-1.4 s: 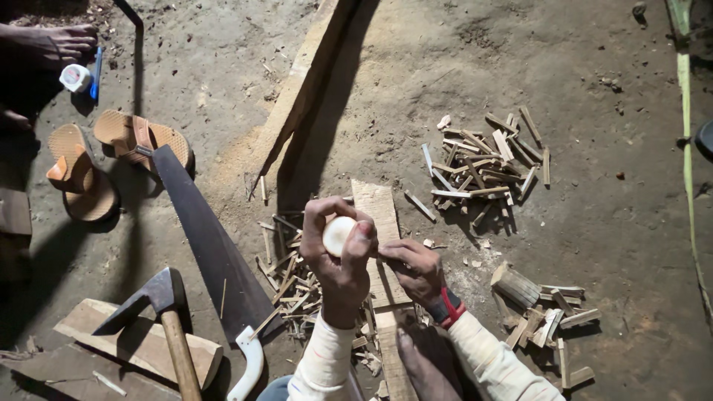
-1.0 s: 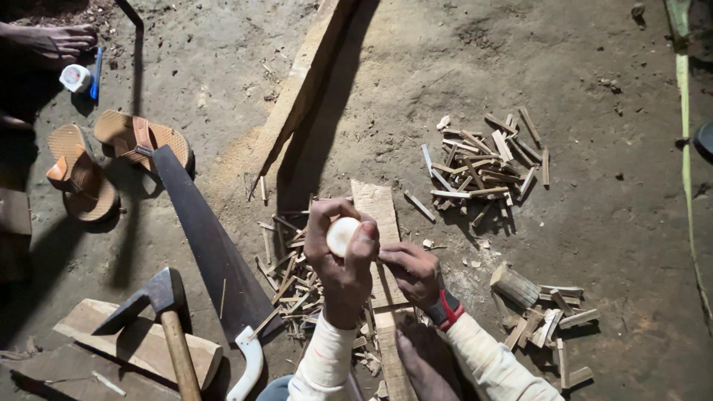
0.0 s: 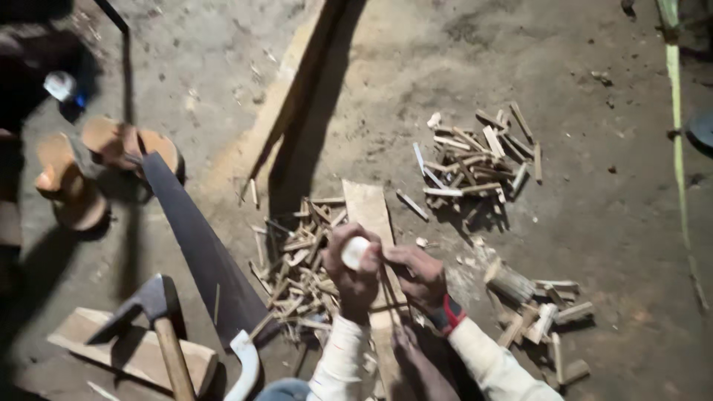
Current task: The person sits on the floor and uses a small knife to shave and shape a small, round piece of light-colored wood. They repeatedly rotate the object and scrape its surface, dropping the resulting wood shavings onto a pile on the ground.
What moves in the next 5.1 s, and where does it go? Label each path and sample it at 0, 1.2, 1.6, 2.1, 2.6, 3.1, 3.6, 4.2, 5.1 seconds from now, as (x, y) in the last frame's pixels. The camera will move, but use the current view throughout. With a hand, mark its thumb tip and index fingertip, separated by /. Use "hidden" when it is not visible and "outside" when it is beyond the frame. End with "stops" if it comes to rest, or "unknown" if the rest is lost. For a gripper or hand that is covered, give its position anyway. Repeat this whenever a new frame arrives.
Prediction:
chisel with pale wooden handle: (358, 254) (369, 283) (367, 275) (293, 276) (298, 236) (342, 217) (348, 230) (347, 234) (349, 249)
short thick bamboo section: (510, 282) (510, 282) (510, 282) (495, 253) (472, 217) stops
small bamboo stick: hidden hidden hidden (527, 258) (382, 246) (382, 248) hidden hidden hidden
left hand: (375, 239)/(367, 228) (370, 277)/(361, 265) (365, 270)/(356, 259) (294, 260)/(285, 258) (296, 228)/(300, 212) (351, 205)/(360, 202) (362, 224)/(368, 211) (363, 229)/(370, 215) (364, 240)/(374, 235)
right hand: (391, 269)/(390, 254) (547, 279)/(553, 260) (571, 292)/(567, 272) (529, 268)/(534, 256) (381, 253)/(379, 239) (377, 248)/(374, 240) (378, 252)/(377, 240) (377, 254)/(377, 242) (371, 255)/(374, 248)

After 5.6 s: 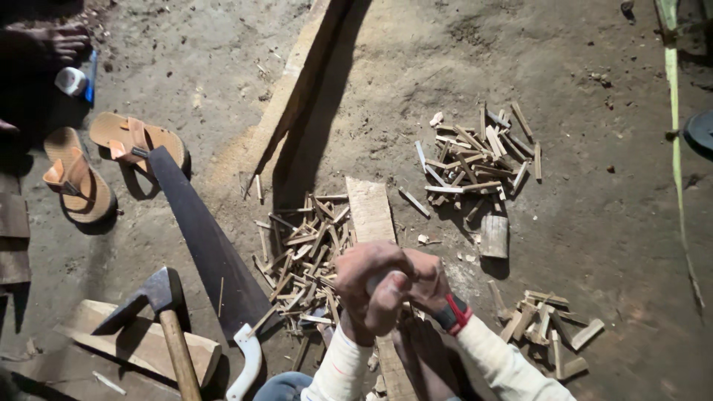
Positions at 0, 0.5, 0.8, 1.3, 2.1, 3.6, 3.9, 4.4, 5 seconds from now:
chisel with pale wooden handle: (381, 282) (367, 311) (348, 289) (377, 288) (278, 264) (366, 228) (367, 227) (380, 240) (378, 258)
small bamboo stick: hidden hidden hidden hidden (378, 243) (394, 261) (394, 260) hidden hidden
left hand: (399, 273)/(410, 264) (378, 316)/(385, 302) (364, 281)/(371, 266) (387, 283)/(394, 272) (282, 257)/(249, 250) (396, 220)/(377, 206) (396, 220)/(378, 207) (410, 236)/(397, 220) (395, 249)/(380, 231)
right hand: (389, 274)/(388, 262) (385, 276)/(378, 260) (387, 273)/(379, 255) (392, 277)/(378, 255) (394, 253)/(377, 238) (402, 269)/(395, 253) (401, 266)/(395, 253) (400, 270)/(399, 258) (392, 262)/(393, 250)

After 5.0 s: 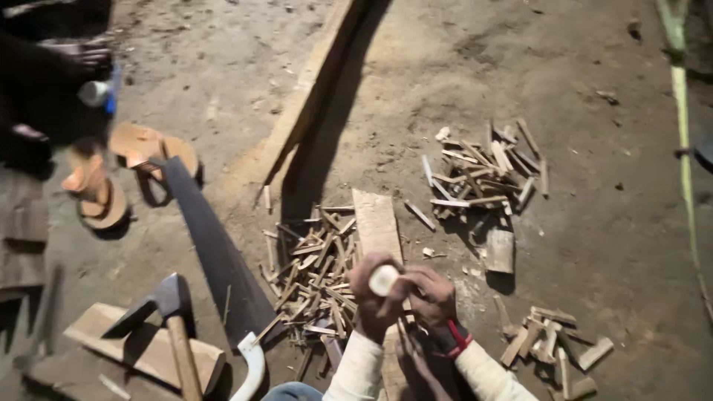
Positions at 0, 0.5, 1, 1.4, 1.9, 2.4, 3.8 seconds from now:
chisel with pale wooden handle: (384, 281) (324, 298) (327, 272) (341, 260) (345, 257) (351, 261) (350, 297)
left hand: (404, 271)/(387, 251) (342, 285)/(334, 274) (348, 261)/(342, 252) (366, 249)/(356, 242) (371, 246)/(359, 239) (377, 248)/(368, 242) (363, 290)/(362, 282)
right hand: (399, 283)/(401, 270) (392, 270)/(391, 257) (391, 281)/(389, 267) (393, 285)/(386, 272) (394, 288)/(387, 273) (392, 288)/(388, 275) (412, 254)/(414, 239)

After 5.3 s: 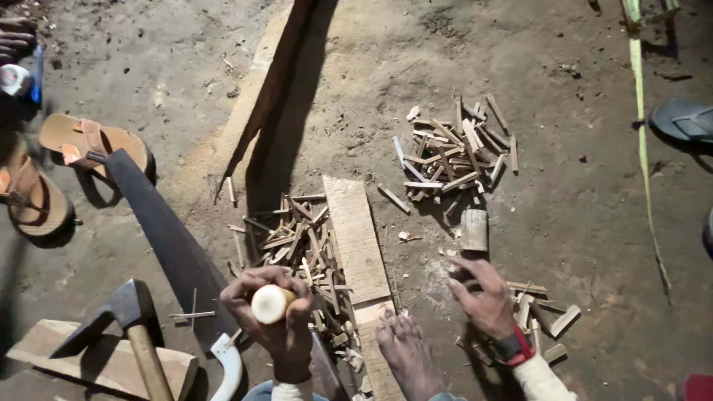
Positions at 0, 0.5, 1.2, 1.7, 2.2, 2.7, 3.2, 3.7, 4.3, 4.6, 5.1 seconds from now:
chisel with pale wooden handle: (277, 302) (304, 290) (329, 286) (355, 295) (360, 290) (350, 291) (360, 307) (380, 311) (305, 273) (291, 278) (315, 260)
small bamboo stick: (452, 258) (363, 271) (373, 283) hidden hidden hidden hidden hidden (378, 264) stops
left hand: (302, 303)/(270, 288) (297, 278)/(316, 264) (331, 273)/(347, 269) (364, 283)/(381, 280) (367, 271)/(377, 264) (351, 285)/(360, 275) (363, 298)/(369, 280) (388, 304)/(394, 293) (313, 259)/(285, 257) (308, 268)/(275, 265) (337, 254)/(322, 238)
right hand: (450, 283)/(453, 262) (361, 277)/(361, 262) (365, 283)/(362, 268) (362, 281)/(368, 271) (363, 288)/(365, 271) (368, 282)/(360, 260) (371, 286)/(366, 267) (375, 281)/(367, 264) (383, 263)/(376, 235) (375, 265)/(383, 232) (385, 258)/(378, 246)

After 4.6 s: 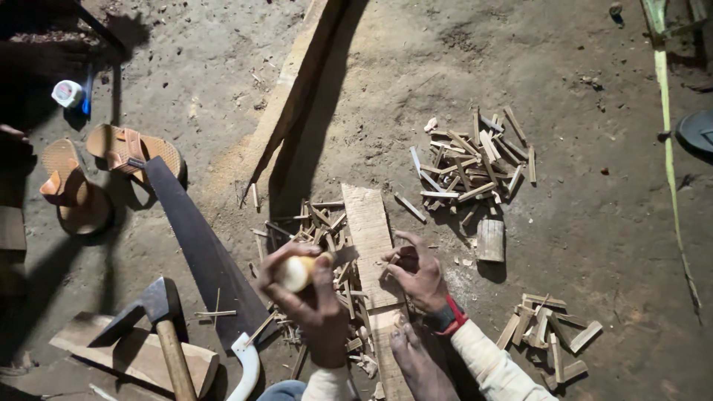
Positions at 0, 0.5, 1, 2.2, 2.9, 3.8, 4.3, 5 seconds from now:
chisel with pale wooden handle: (305, 268) (329, 253) (340, 235) (357, 235) (368, 239) (374, 253) (376, 262) (370, 301)
small bamboo stick: (387, 265) (387, 260) (384, 264) (383, 262) (392, 273) (397, 283) hidden hidden
left hand: (322, 260)/(290, 255) (351, 248)/(337, 233) (347, 239)/(348, 215) (367, 237)/(366, 217) (386, 240)/(374, 220) (390, 252)/(378, 232) (394, 258)/(386, 242) (391, 292)/(383, 281)
right hand: (389, 265)/(397, 232) (398, 258)/(392, 246) (390, 265)/(388, 255) (393, 271)/(388, 261) (394, 275)/(390, 263) (398, 275)/(393, 265) (388, 281)/(385, 269) (392, 281)/(388, 268)

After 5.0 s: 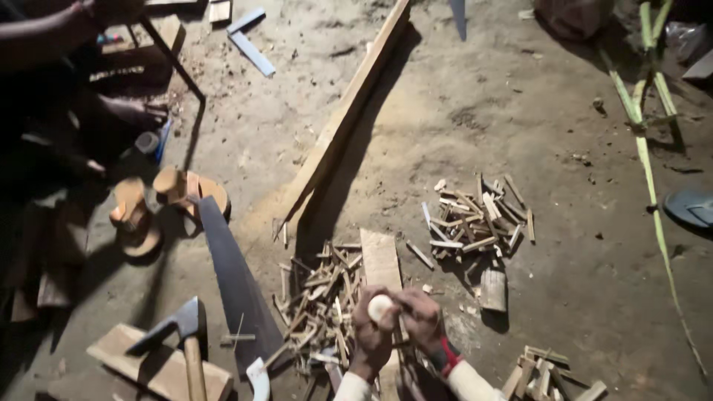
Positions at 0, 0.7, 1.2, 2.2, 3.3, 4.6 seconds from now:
chisel with pale wooden handle: (381, 309) (351, 280) (349, 246) (364, 230) (381, 251) (357, 312)
left hand: (399, 301)/(393, 294) (363, 272)/(357, 267) (352, 237)/(359, 235) (373, 221)/(374, 222) (397, 247)/(390, 238) (347, 323)/(348, 301)
right hand: (400, 303)/(397, 291) (397, 277)/(400, 264) (396, 276)/(393, 265) (398, 286)/(393, 272) (400, 301)/(396, 286) (540, 350)/(547, 328)

